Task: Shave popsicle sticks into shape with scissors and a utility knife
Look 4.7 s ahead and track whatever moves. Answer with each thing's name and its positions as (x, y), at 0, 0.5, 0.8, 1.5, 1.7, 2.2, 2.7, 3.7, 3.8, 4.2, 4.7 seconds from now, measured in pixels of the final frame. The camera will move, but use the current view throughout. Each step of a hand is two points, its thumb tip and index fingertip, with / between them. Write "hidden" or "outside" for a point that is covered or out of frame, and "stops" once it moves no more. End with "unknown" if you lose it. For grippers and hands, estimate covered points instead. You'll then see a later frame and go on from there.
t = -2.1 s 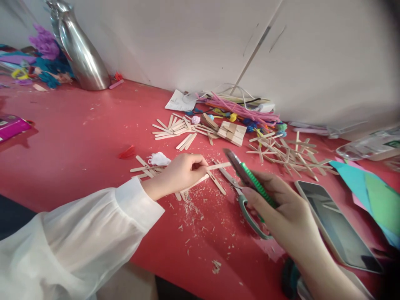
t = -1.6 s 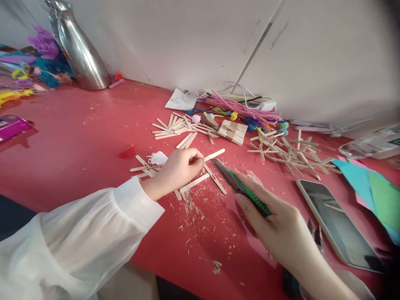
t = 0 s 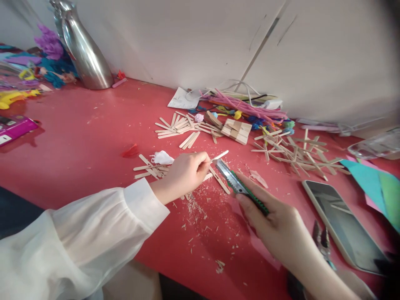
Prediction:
green utility knife: (245, 191) (241, 186) (252, 173) (236, 171) (245, 179) (253, 178) (251, 181) (244, 179) (244, 180) (251, 181) (254, 180)
wooden popsicle stick: (215, 159) (216, 157) (222, 146) (211, 150) (211, 153) stops
left hand: (207, 164)/(205, 173) (208, 162)/(207, 170) (219, 147)/(213, 159) (214, 154)/(208, 166) (212, 157)/(207, 167) (213, 158)/(215, 160) (215, 163)/(216, 162) (217, 160)/(212, 171) (216, 161)/(211, 172) (214, 162)/(209, 166) (218, 160)/(211, 164)
right hand: (240, 195)/(236, 175) (243, 186)/(234, 175) (250, 177)/(239, 162) (253, 180)/(237, 166) (244, 184)/(235, 171) (249, 184)/(240, 170) (249, 187)/(237, 174) (252, 186)/(238, 168) (250, 186)/(238, 169) (249, 183)/(237, 172) (250, 184)/(239, 173)

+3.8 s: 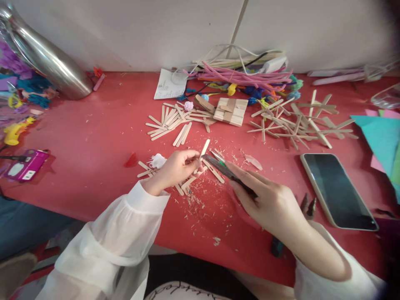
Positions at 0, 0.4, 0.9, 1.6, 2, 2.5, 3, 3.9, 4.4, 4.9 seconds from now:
green utility knife: (232, 175) (239, 175) (242, 173) (230, 176) (232, 176) (238, 174) stops
left hand: (205, 161)/(202, 171) (203, 161)/(200, 166) (206, 160)/(201, 165) (204, 162)/(200, 167) (199, 162)/(196, 166) (201, 159)/(198, 163) (202, 160)/(198, 165) (203, 157)/(198, 161) (202, 156)/(197, 160) (206, 158)/(201, 162)
right hand: (236, 181)/(227, 164) (235, 179)/(227, 165) (237, 180)/(230, 166) (238, 182)/(227, 165) (235, 180)/(227, 165) (235, 180)/(229, 165) (235, 182)/(227, 166) (234, 180)/(225, 164) (229, 179)/(222, 164) (248, 186)/(223, 170)

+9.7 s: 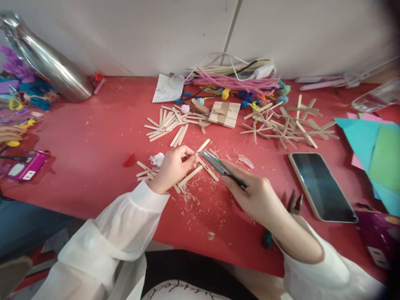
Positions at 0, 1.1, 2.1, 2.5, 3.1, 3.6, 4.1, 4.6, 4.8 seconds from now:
green utility knife: (229, 173) (229, 172) (229, 171) (228, 173) (227, 172) (228, 174) (222, 167) (234, 167) (231, 168)
right hand: (226, 178)/(220, 161) (228, 178)/(222, 160) (227, 177)/(222, 160) (224, 177)/(219, 161) (224, 177)/(218, 162) (226, 178)/(222, 161) (237, 174)/(222, 161) (232, 175)/(228, 155) (229, 176)/(225, 158)

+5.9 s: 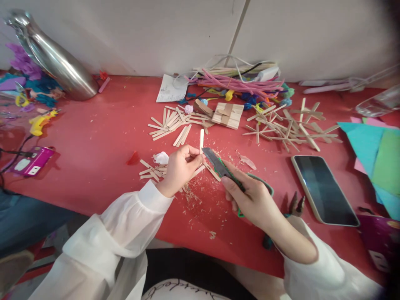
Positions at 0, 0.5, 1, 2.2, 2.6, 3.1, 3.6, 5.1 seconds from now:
green utility knife: (229, 175) (233, 169) (233, 174) (219, 167) (218, 168) (230, 172) stops
right hand: (224, 179)/(220, 162) (229, 176)/(225, 158) (233, 175)/(224, 161) (233, 177)/(220, 164) (234, 178)/(219, 164) (224, 177)/(218, 162) stops

